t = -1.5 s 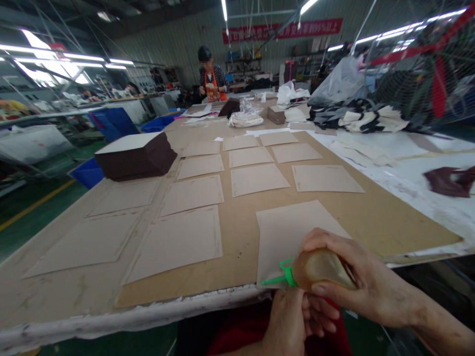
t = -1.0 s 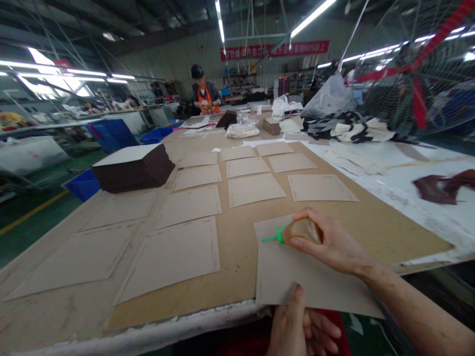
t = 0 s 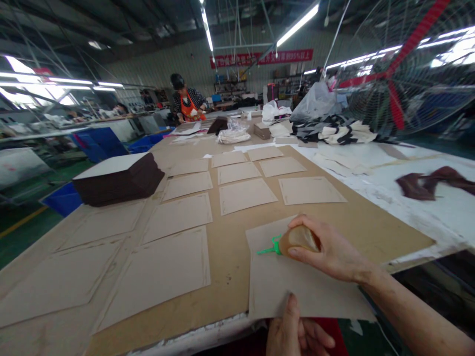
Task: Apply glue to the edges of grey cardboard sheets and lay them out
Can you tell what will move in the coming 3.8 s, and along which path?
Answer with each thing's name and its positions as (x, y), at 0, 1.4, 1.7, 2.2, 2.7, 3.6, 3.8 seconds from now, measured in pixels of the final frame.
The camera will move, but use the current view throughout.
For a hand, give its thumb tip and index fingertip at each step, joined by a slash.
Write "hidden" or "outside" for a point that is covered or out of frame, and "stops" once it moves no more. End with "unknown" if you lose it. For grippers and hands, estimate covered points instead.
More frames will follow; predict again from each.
glue bottle with green nozzle: (296, 242) (352, 223) (336, 222) (370, 225) (370, 224) (424, 270) (448, 298)
left hand: (289, 291)/(327, 345) (293, 288)/(327, 345) (293, 289)/(326, 344) (294, 288)/(324, 344) (294, 289)/(324, 342) (300, 291)/(320, 330) (301, 292)/(320, 330)
right hand: (290, 249)/(290, 233) (342, 227)/(345, 215) (326, 228)/(328, 216) (359, 228)/(361, 216) (358, 228)/(361, 216) (423, 288)/(410, 257) (440, 309)/(420, 273)

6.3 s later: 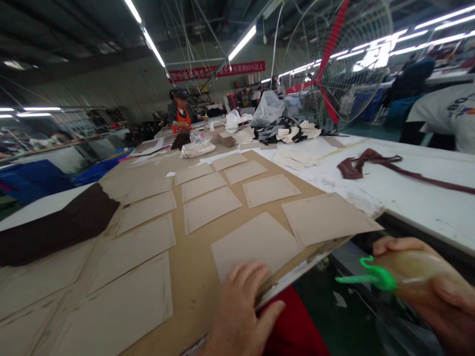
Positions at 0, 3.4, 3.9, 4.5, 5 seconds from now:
glue bottle with green nozzle: hidden hidden (246, 281) (219, 321) (215, 322)
grey cardboard sheet: (255, 249) hidden hidden (229, 293) (228, 291)

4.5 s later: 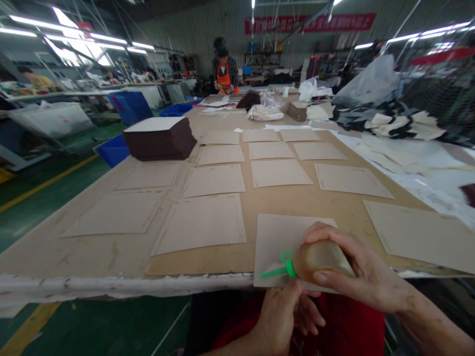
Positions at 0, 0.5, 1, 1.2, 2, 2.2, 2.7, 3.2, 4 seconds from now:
glue bottle with green nozzle: (319, 264) (317, 263) (311, 247) (310, 240) (301, 212) (300, 207) (301, 210) (310, 203) (339, 204)
grey cardboard sheet: (289, 247) (290, 246) (301, 257) (303, 260) (308, 259) stops
right hand: (315, 272)/(307, 246) (312, 270)/(305, 245) (306, 253)/(300, 234) (304, 246)/(300, 229) (293, 215)/(295, 203) (295, 215)/(296, 203) (295, 218)/(295, 205) (301, 209)/(303, 196) (325, 210)/(326, 196)

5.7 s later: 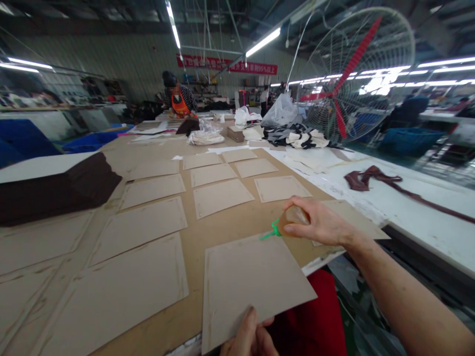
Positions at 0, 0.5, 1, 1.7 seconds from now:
glue bottle with green nozzle: (293, 221) (305, 219) (334, 243) (337, 247)
right hand: (284, 228)/(284, 215) (298, 225)/(298, 211) (327, 252)/(323, 236) (332, 259)/(329, 240)

